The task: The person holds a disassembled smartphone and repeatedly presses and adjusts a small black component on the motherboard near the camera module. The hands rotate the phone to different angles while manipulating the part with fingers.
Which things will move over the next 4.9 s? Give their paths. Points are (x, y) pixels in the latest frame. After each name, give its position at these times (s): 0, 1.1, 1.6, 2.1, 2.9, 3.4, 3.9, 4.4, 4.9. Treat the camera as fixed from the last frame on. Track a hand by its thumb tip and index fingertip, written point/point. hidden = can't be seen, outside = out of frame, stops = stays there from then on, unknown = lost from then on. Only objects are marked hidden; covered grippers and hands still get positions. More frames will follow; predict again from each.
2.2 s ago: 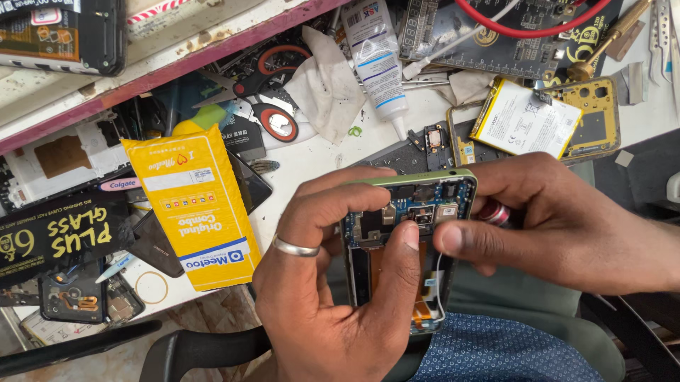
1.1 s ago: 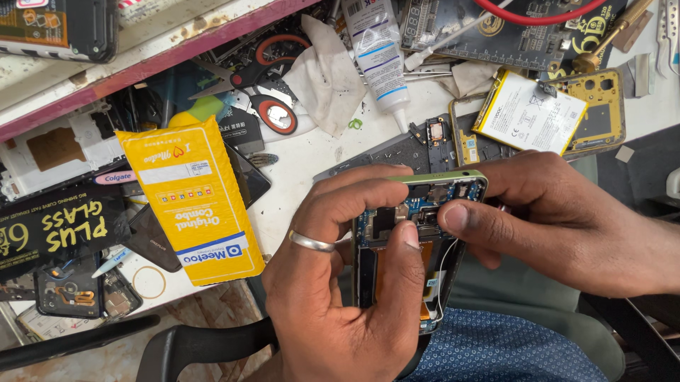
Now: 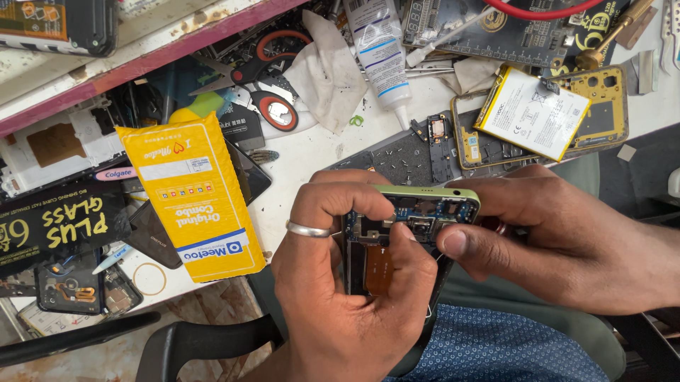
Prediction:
opened green-framed smartphone: (406, 253) (406, 251) (406, 251) (403, 249) (418, 228) (415, 222) (414, 216) (407, 217) (420, 228)
left hand: (410, 233)/(380, 208) (404, 226)/(384, 200) (409, 226)/(388, 200) (405, 236)/(385, 214) (410, 230)/(390, 173) (411, 237)/(438, 225) (425, 256)/(459, 254) (448, 249)/(459, 241) (431, 249)/(437, 253)
right hand: (453, 244)/(462, 254) (452, 241)/(450, 248) (453, 241)/(452, 246) (451, 254)/(458, 252) (465, 191)/(474, 218) (463, 235)/(458, 232) (470, 257)/(446, 223) (467, 255)/(444, 224) (462, 208)/(477, 227)

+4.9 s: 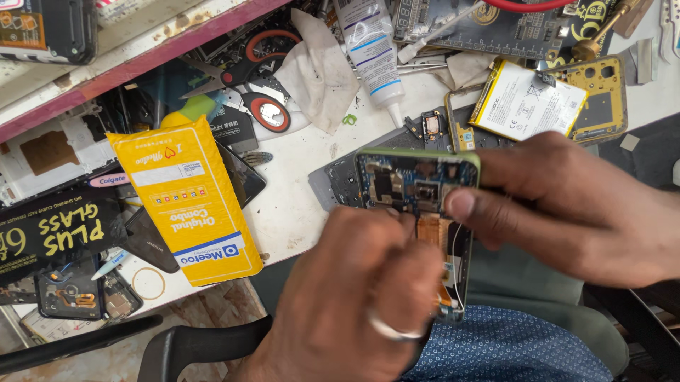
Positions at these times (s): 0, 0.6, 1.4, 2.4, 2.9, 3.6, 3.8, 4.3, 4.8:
opened green-framed smartphone: (416, 228) (428, 225) (433, 232) (436, 250) (428, 253) (428, 248) (424, 248) (426, 244) (436, 235)
left hand: (427, 249)/(431, 254) (387, 217)/(397, 180) (411, 224)/(406, 189) (404, 226)/(399, 193) (396, 223)/(391, 206) (402, 224)/(391, 194) (402, 221)/(391, 192) (389, 230)/(398, 189) (399, 235)/(409, 198)
right hand: (460, 206)/(475, 226) (487, 173)/(477, 205) (489, 179)/(457, 188) (488, 189)/(456, 211) (468, 194)/(445, 227) (480, 181)/(442, 216) (478, 182)/(447, 221) (481, 179)/(450, 215) (457, 211)/(431, 203)

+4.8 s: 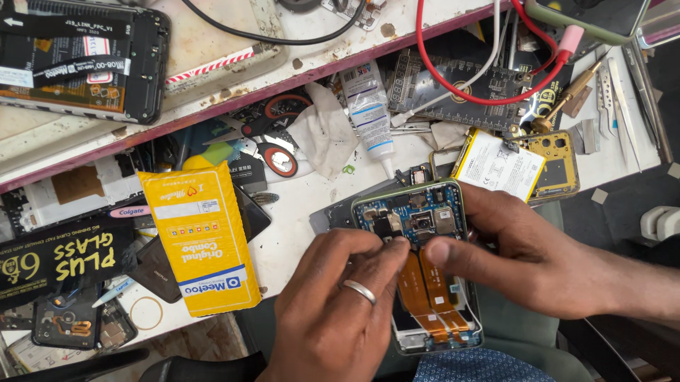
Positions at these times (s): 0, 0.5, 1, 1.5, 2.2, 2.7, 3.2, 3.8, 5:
opened green-framed smartphone: (420, 267) (425, 272) (433, 276) (433, 278) (437, 281) (436, 278) (426, 276) (423, 276) (427, 268)
left hand: (391, 267)/(399, 237) (409, 272)/(404, 246) (415, 277)/(418, 249) (414, 283)/(418, 258) (416, 283)/(416, 263) (410, 275)/(409, 259) (406, 273)/(409, 246) (398, 262)/(396, 245) (408, 263)/(402, 240)
right hand: (436, 249)/(415, 242) (436, 261)/(420, 241) (443, 268)/(425, 237) (442, 273)/(422, 244) (445, 269)/(427, 239) (449, 269)/(423, 239) (440, 271)/(416, 240) (429, 268)/(410, 241) (439, 266)/(421, 246)

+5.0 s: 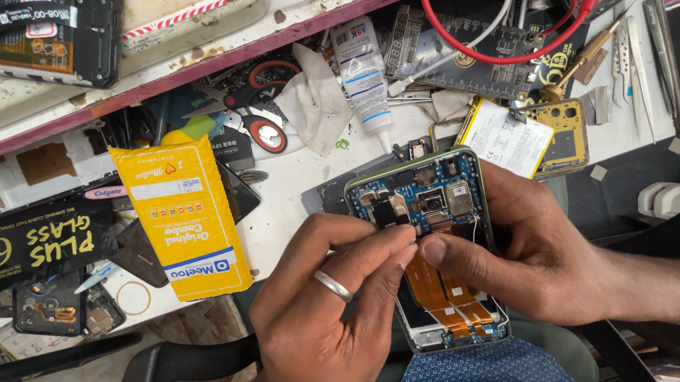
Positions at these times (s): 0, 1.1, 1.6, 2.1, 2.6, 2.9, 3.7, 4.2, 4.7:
opened green-framed smartphone: (428, 253) (443, 253) (439, 255) (433, 254) (429, 261) (427, 262) (429, 256) (428, 254) (420, 250)
left hand: (407, 248)/(401, 223) (414, 252)/(414, 229) (412, 246)/(408, 223) (406, 246)/(406, 218) (401, 242)/(400, 220) (399, 238)/(394, 221) (400, 235)/(395, 220) (402, 239)/(394, 203) (388, 255)/(406, 222)
right hand: (441, 249)/(421, 227) (445, 237)/(435, 226) (445, 243)/(426, 216) (438, 244)/(414, 218) (427, 251)/(409, 218) (420, 250)/(400, 212) (420, 241)/(400, 210) (427, 236)/(406, 205) (426, 237)/(389, 189)

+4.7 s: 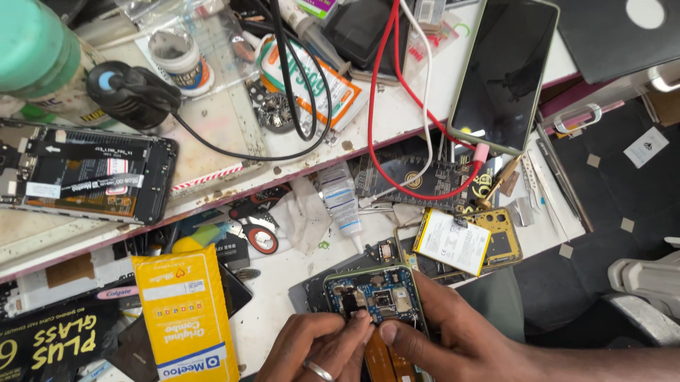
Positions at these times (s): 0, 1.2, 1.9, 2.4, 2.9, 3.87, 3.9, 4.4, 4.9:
opened green-framed smartphone: (385, 340) (382, 335) (384, 340) (385, 342) (396, 343) stops
left hand: (364, 346)/(372, 315) (358, 343)/(367, 322) (358, 355)/(373, 319) (364, 337)/(372, 316) (373, 332)/(380, 317) stops
right hand: (384, 328)/(358, 289) (385, 319)/(360, 293) (391, 320)/(358, 298) (389, 323)/(367, 300) (394, 328)/(379, 311) (401, 333)/(381, 314) (401, 333)/(381, 314) (396, 325)/(383, 315) (393, 324)/(381, 306)

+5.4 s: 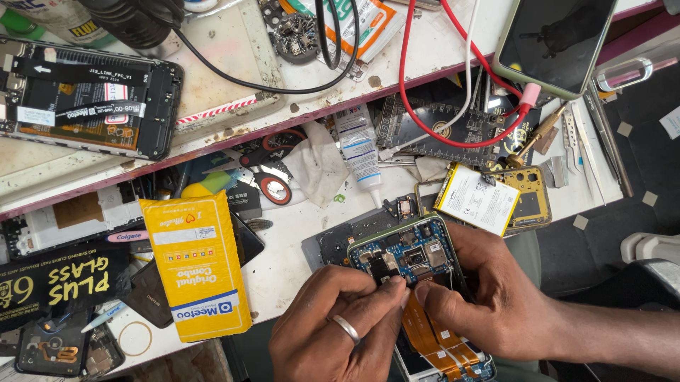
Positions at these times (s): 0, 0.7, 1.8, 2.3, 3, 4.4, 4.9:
opened green-framed smartphone: (423, 306) (427, 304) (412, 305) (409, 306) (407, 296) (381, 312) (374, 301)
left hand: (399, 291)/(399, 282) (399, 292)/(400, 278) (394, 294)/(391, 270) (395, 291)/(402, 259) (387, 286)/(364, 247) (359, 293)/(349, 280) (357, 293)/(347, 281)
right hand: (426, 290)/(404, 273) (418, 280)/(406, 272) (420, 277)/(402, 271) (418, 274)/(402, 273) (419, 264)/(406, 265) (397, 317)/(391, 293) (398, 326)/(392, 292)

